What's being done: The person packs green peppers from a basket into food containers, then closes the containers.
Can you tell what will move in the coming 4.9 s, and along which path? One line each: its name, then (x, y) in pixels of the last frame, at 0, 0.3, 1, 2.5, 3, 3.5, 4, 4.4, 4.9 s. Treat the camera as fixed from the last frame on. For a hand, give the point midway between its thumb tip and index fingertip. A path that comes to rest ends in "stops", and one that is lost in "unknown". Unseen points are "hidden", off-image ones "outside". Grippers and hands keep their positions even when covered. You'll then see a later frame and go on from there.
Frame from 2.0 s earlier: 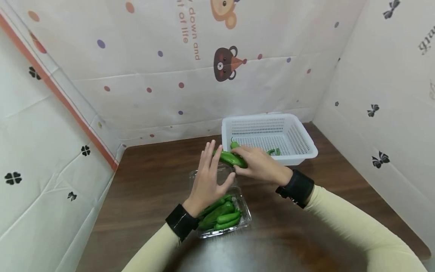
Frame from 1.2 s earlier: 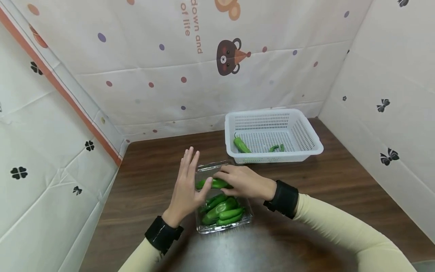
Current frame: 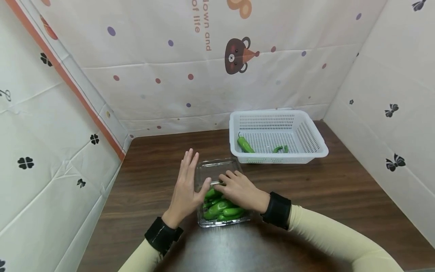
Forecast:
large green pepper: (245, 145) (245, 145) (245, 145) (245, 145) (244, 149) (248, 150) (253, 149) stops
left hand: (203, 167) (208, 167) (215, 169) (237, 150) (240, 151) (244, 153) stops
right hand: (219, 193) (220, 193) (219, 195) (247, 145) (249, 149) (249, 147) (257, 148) stops

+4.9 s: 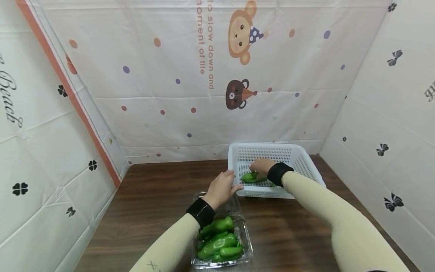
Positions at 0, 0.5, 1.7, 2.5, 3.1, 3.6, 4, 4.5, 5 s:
large green pepper: (253, 178) (250, 171) (242, 167) (231, 183) (225, 191) (221, 200) (215, 222) (213, 228) (210, 231)
left hand: (241, 183) (241, 183) (237, 177) (225, 189) (218, 196) (209, 194) (198, 190) stops
right hand: (257, 179) (256, 173) (244, 169) (235, 186) (230, 196) (226, 207) (221, 226) (220, 233) (216, 235)

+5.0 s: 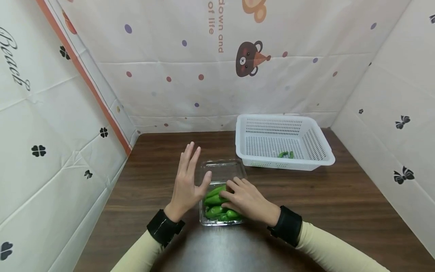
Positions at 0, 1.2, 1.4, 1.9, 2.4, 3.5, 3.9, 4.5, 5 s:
left hand: (205, 161) (220, 165) (231, 165) (246, 157) (248, 153) (245, 153) stops
right hand: (222, 204) (224, 196) (231, 180) (259, 149) (276, 150) (289, 160) stops

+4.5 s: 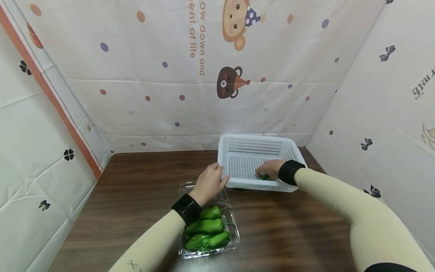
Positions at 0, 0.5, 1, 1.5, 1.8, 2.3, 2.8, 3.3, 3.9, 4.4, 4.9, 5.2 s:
bunch of small green peppers: (264, 177) (265, 177) (261, 177) (258, 169) (255, 166) (250, 168) (243, 176) (230, 184) (218, 195) (205, 214) (195, 227) (194, 229)
left hand: (227, 174) (227, 174) (227, 174) (229, 172) (232, 169) (237, 174) (234, 181) (222, 184) (210, 185) (190, 188) (183, 188) (183, 188)
right hand: (268, 181) (269, 181) (266, 179) (262, 172) (259, 169) (253, 171) (245, 180) (232, 185) (220, 196) (209, 215) (205, 226) (203, 232)

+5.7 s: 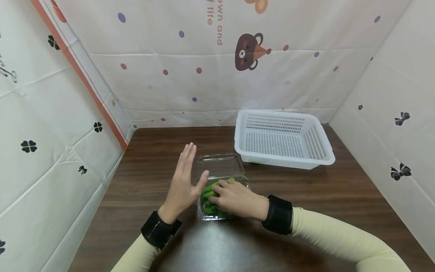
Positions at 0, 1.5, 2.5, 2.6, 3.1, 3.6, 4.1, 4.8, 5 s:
left hand: (201, 160) (217, 164) (241, 151) (241, 150) (242, 147) (243, 147) (242, 147) (244, 155) (245, 155)
right hand: (215, 205) (215, 207) (257, 148) (258, 147) (263, 146) (264, 152) (266, 156) (272, 155) (271, 153)

